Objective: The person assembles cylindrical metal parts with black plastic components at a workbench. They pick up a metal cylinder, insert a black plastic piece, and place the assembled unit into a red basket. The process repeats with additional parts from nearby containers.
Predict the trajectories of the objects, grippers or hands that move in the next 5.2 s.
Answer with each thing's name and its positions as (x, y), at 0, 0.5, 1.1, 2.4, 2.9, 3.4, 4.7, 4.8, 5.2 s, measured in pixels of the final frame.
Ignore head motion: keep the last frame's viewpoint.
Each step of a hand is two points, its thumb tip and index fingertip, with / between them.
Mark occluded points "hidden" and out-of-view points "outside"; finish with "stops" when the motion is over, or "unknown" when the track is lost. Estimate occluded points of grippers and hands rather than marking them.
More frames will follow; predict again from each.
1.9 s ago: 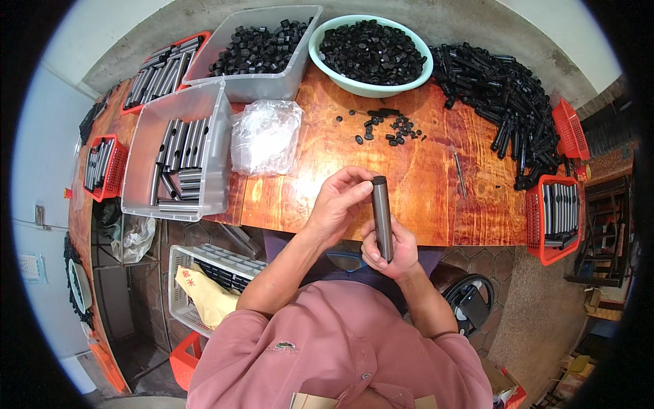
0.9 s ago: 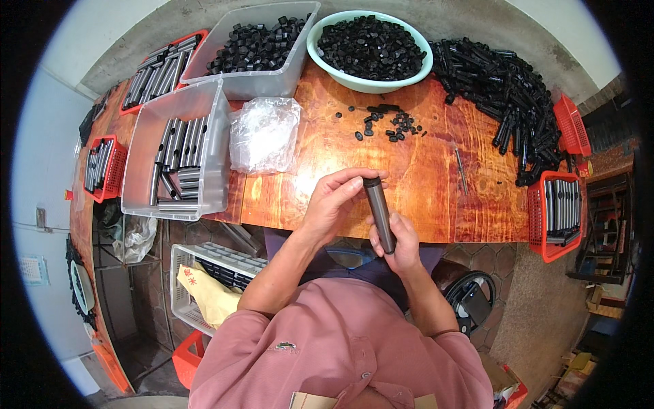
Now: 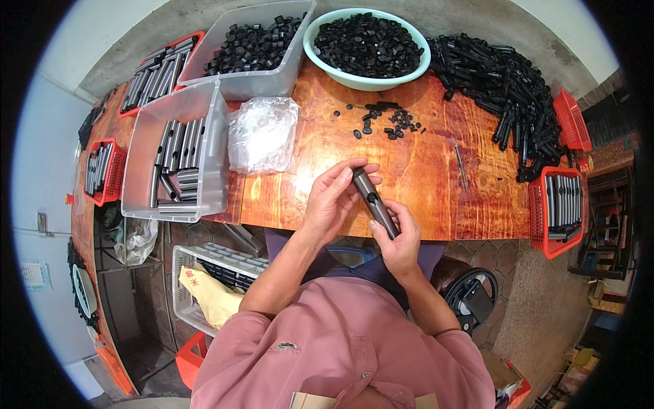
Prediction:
metal cylinder with black insert: (375, 203) (378, 203) (376, 203) (379, 210) (379, 215) (386, 220) (394, 233) (395, 229) (388, 235)
left hand: (346, 168)/(363, 159) (348, 170)/(366, 165) (350, 170)/(369, 164) (386, 222)/(394, 194) (406, 219)/(404, 211) (418, 218)/(409, 220) (397, 219)/(409, 232) (381, 200)/(405, 219) (392, 219)/(408, 213)
right hand: (373, 222)/(384, 203) (374, 222)/(387, 202) (369, 223)/(380, 202) (365, 224)/(369, 203) (363, 226)/(365, 212) (371, 219)/(371, 213) (361, 242)/(371, 222) (364, 238)/(372, 221) (364, 236)/(366, 225)

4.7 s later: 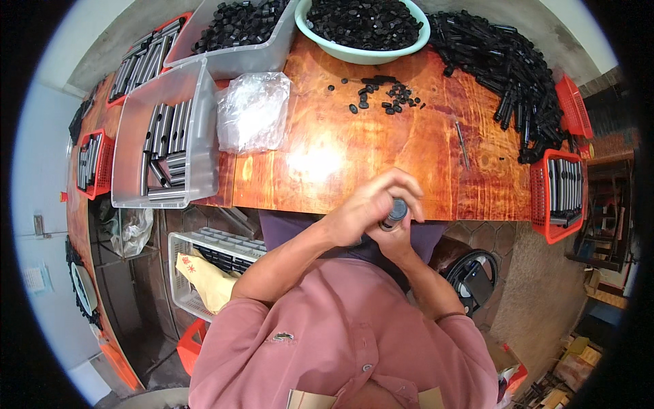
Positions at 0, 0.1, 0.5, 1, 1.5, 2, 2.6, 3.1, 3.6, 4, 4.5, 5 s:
metal cylinder with black insert: (394, 213) (395, 209) (388, 216) (389, 197) (387, 201) (386, 207) (391, 231) (395, 208) (390, 225) (392, 208) (386, 207) (384, 210)
left hand: (399, 198)/(411, 213) (381, 178)/(406, 199) (393, 199)/(410, 192) (405, 201)/(402, 186) (421, 198)/(411, 197) (418, 200)/(409, 213) (423, 232)/(399, 242) (399, 197)/(407, 217) (398, 207)/(399, 229) (400, 231)/(412, 214) (412, 213)/(410, 202) (415, 200)/(404, 209)
right hand: (359, 222)/(369, 202) (362, 218)/(371, 201) (362, 216)/(365, 204) (367, 206)/(371, 199) (374, 197)/(364, 198) (384, 200)/(375, 208) (368, 215)/(374, 204) (364, 216)/(370, 206) (362, 242)/(369, 229) (367, 246)/(370, 234) (362, 216)/(364, 202) (378, 205)/(372, 217)

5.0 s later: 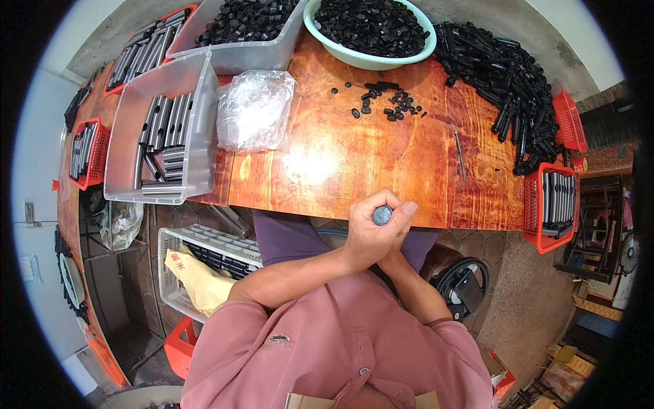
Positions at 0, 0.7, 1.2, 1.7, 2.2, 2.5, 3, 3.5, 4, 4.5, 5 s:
metal cylinder with black insert: (382, 216) (392, 221) (376, 211) (376, 183) (365, 186) (348, 173) (347, 169) (345, 171) (347, 173) (349, 173) (352, 176)
small black oval button: hidden hidden hidden hidden hidden hidden hidden (382, 140) (381, 147) (382, 149) (371, 153)
left hand: (415, 207)/(404, 216) (418, 231)/(406, 232) (389, 200)/(387, 222) (364, 149)/(392, 164) (352, 149)/(366, 158) (334, 144)/(353, 145) (336, 149)/(351, 143) (334, 150)/(348, 147) (335, 152)/(349, 147) (338, 153)/(352, 145) (344, 155)/(355, 146)
right hand: (375, 210)/(369, 222) (362, 227)/(370, 215) (344, 216)/(357, 200) (363, 207)/(358, 209) (381, 191)/(350, 203) (369, 199)/(365, 195) (396, 113)/(398, 105) (385, 139)/(387, 134) (384, 152)/(390, 140) (382, 154)/(389, 142) (374, 160)/(378, 148)

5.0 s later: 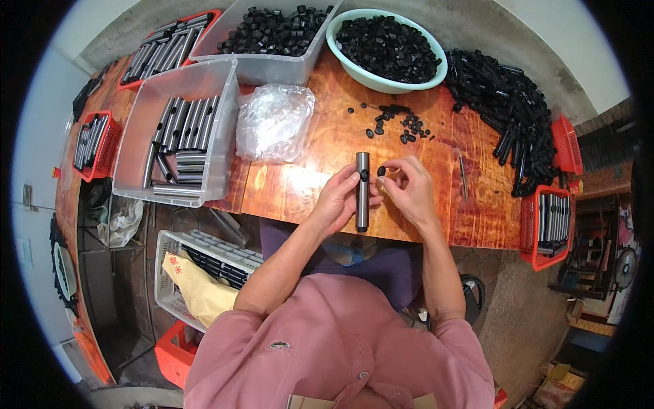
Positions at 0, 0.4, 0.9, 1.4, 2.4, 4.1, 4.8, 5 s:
metal cylinder with black insert: (363, 192) (363, 194) (363, 195) (359, 197) (359, 203) (375, 193) (378, 193) (376, 188)
small black oval button: (381, 172) (367, 178) (366, 180) (364, 183) hidden hidden hidden hidden
left hand: (356, 172)/(367, 165) (359, 175)/(368, 161) (360, 176)/(369, 164) (360, 175)/(370, 173) (366, 186)/(376, 179) (384, 200)/(387, 188) (382, 201)/(384, 189) (378, 199)/(382, 180)
right hand: (384, 179)/(388, 167) (374, 187)/(375, 175) (373, 186)/(374, 176) (367, 192)/(371, 178) (386, 185)/(385, 179) (388, 150)/(392, 152) (391, 151)/(397, 153) (392, 147)/(398, 149)

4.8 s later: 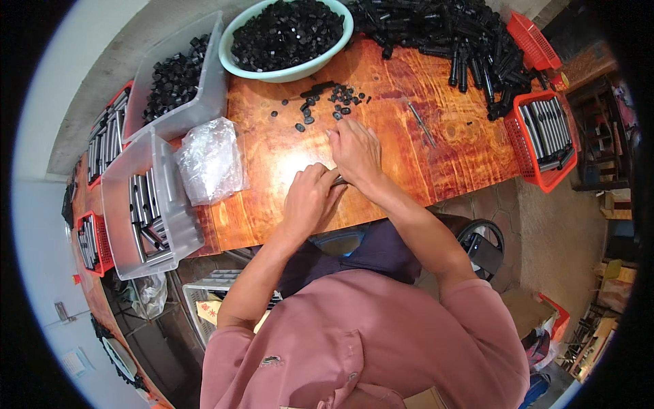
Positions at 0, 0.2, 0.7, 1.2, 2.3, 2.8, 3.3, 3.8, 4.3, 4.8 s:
metal cylinder with black insert: (335, 181) (332, 176) (332, 185) (318, 173) (321, 203) (325, 193) (299, 200) (303, 199) (351, 181) (463, 167)
left hand: (342, 188)/(339, 175) (337, 187)/(334, 167) (336, 193)/(333, 165) (329, 178)/(319, 155) (309, 177)/(328, 179) (317, 170)/(334, 166) (288, 182)/(310, 176) (289, 180)/(307, 172) (337, 175)/(337, 159) (389, 168)/(386, 150)
right hand: (332, 133)/(340, 132) (332, 129)/(340, 127) (331, 137)/(338, 136) (347, 114)/(351, 117) (348, 126)/(352, 130) (351, 126)/(356, 134) (381, 352)/(394, 335) outside (353, 210)/(364, 197) (462, 177)/(472, 162)

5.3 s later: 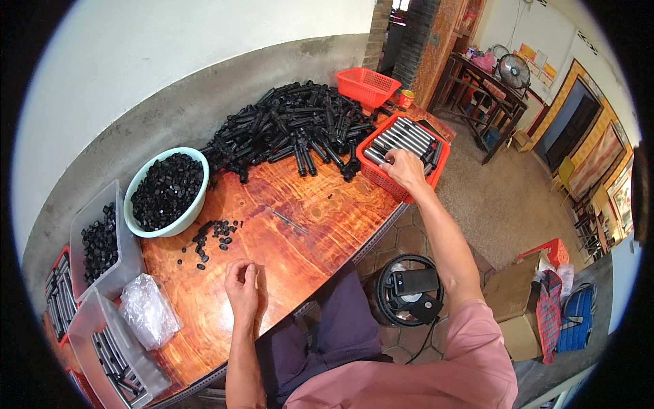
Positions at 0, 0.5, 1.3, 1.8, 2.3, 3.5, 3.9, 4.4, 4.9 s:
hollow metal cylinder with side hole: hidden hidden hidden hidden hidden hidden hidden (89, 334) (172, 272)
left hand: (252, 267)/(254, 266) (251, 266)/(253, 265) (249, 265)/(251, 263) (254, 262)/(255, 259) (177, 313)/(168, 304) (131, 353)/(124, 348) (128, 348)/(129, 357) (91, 340)/(84, 339) (148, 265)/(162, 264)
right hand: (387, 165)/(390, 159) (388, 167)/(394, 161) (374, 171)/(377, 155) (257, 236)/(262, 233) (257, 236)/(254, 229) (251, 245)/(248, 242) stops

